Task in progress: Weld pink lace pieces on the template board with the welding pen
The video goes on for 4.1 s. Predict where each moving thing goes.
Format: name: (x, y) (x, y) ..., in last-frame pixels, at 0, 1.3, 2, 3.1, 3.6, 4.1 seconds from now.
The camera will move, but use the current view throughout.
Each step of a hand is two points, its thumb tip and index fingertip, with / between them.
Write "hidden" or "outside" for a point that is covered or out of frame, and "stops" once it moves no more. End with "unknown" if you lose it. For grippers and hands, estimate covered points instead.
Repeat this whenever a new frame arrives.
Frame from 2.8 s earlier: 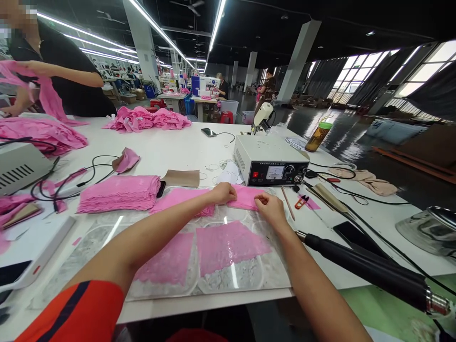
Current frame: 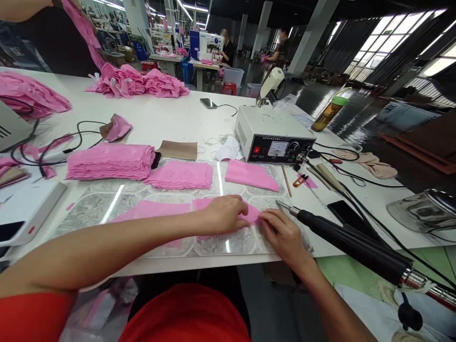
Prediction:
pink tapered fabric piece: (227, 213) (216, 220) (216, 219) (151, 232) (138, 230) (135, 232)
left hand: (245, 224)/(243, 219) (254, 220)/(257, 209) (254, 220)/(257, 222) (132, 221)/(134, 220) (108, 229)/(116, 230) (104, 234)/(113, 234)
right hand: (264, 220)/(256, 217) (259, 224)/(255, 221) (259, 225)/(254, 222) (203, 231)/(199, 229) (185, 238)/(181, 243) (179, 244)/(175, 248)

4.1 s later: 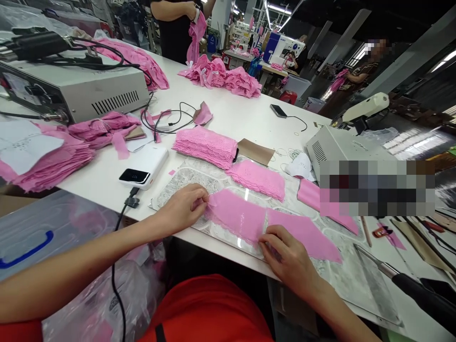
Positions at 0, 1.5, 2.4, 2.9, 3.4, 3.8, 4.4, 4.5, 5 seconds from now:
pink tapered fabric piece: (237, 215) (254, 206) stops
left hand: (203, 203)/(207, 206) (235, 224)/(256, 214) (299, 247)/(312, 240) (298, 247)/(311, 240) (300, 247)/(313, 241) (300, 246)/(312, 241) (316, 247)/(329, 246) (316, 247)/(329, 246) (315, 248)/(324, 245)
right hand: (264, 241)/(259, 242) (357, 264)/(352, 254) (353, 255)/(347, 253) (353, 254)/(350, 254) (356, 253)/(349, 250) (351, 249)/(346, 250) (357, 271)/(354, 259) (355, 270)/(352, 257) (354, 269)/(351, 256)

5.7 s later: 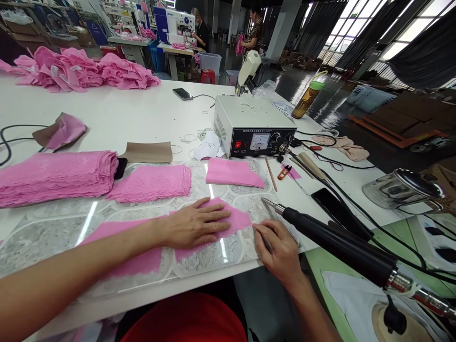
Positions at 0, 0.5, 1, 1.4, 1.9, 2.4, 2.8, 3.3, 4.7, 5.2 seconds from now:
black ultrasonic welding pen: (352, 251) (350, 252) (366, 247) (368, 249) (361, 246) (359, 245) (361, 245) (303, 259) (281, 272) (247, 280)
left hand: (217, 239)/(231, 227) (217, 241)/(232, 227) (218, 241)/(231, 226) (217, 240)/(232, 227) (217, 240)/(232, 226) (218, 241)/(232, 226) (216, 239)/(231, 227) (166, 261)/(191, 247) (175, 283)/(193, 246) (175, 285)/(193, 246)
right hand: (259, 233)/(254, 226) (295, 231)/(320, 217) (342, 227)/(336, 213) (334, 235)/(325, 223) (328, 231)/(320, 222) (324, 229)/(317, 222) (327, 232)/(320, 224) (299, 253)/(293, 238) (264, 259)/(253, 241) (239, 268)/(226, 251)

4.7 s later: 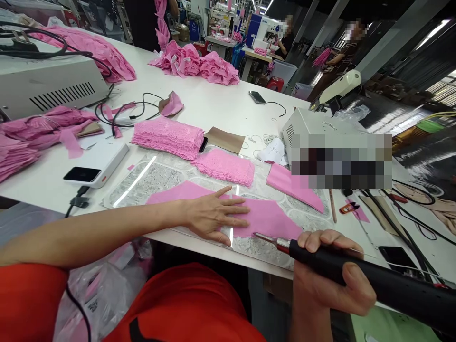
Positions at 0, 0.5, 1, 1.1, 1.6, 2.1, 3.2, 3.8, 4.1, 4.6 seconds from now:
black ultrasonic welding pen: (381, 285) (353, 272) (347, 269) (348, 269) (339, 272) (318, 265) (308, 257) (308, 258) (313, 260) (308, 256)
left hand: (230, 246)/(249, 226) (229, 248)/(249, 227) (229, 249)/(248, 227) (229, 249)/(249, 227) (221, 229)/(235, 220) (197, 234)/(214, 227) (197, 237)/(213, 225) (196, 238)/(213, 224) (194, 238)/(211, 223) (194, 240)/(209, 227)
right hand: (347, 268)/(338, 247) (325, 261)/(314, 241) (316, 259)/(306, 240) (314, 258)/(305, 242) (317, 261)/(308, 243) (291, 255)/(284, 237) (281, 251)/(275, 234) (280, 249)/(274, 236) (287, 251)/(280, 235) (281, 248)/(274, 235)

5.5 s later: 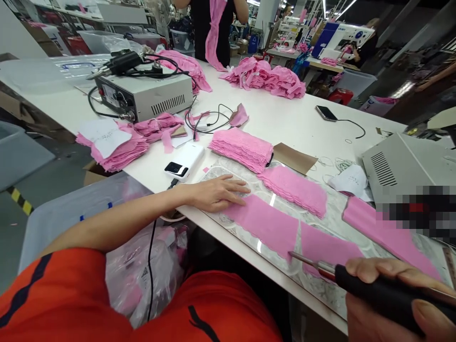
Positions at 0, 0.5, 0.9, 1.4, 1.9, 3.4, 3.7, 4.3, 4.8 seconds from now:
black ultrasonic welding pen: (403, 302) (356, 271) (316, 244) (294, 229) (291, 227) (358, 203) (354, 202) outside outside
left hand: (230, 204)/(247, 208) (218, 200)/(236, 208) (219, 201)/(236, 209) unknown

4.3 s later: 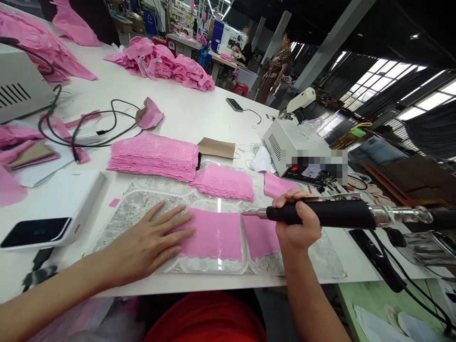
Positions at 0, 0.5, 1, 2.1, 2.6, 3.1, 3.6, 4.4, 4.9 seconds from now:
black ultrasonic welding pen: (338, 213) (339, 215) (344, 219) (336, 216) (350, 223) (347, 222) (346, 222) (344, 222) (338, 220)
left hand: (179, 249)/(198, 233) (181, 248)/(201, 231) (231, 246)/(240, 235) (231, 248)/(242, 235) (230, 282)/(243, 264) (229, 278)/(243, 260) (229, 280)/(243, 262) (233, 287)/(244, 263) (185, 244)/(198, 227)
right hand: (299, 205)/(297, 199) (296, 208)/(295, 201) (303, 210)/(302, 202) (294, 206)/(294, 203) (308, 220)/(304, 213) (305, 220)/(302, 213) (307, 219)/(303, 214) (310, 229)/(302, 222) (294, 211)/(291, 206)

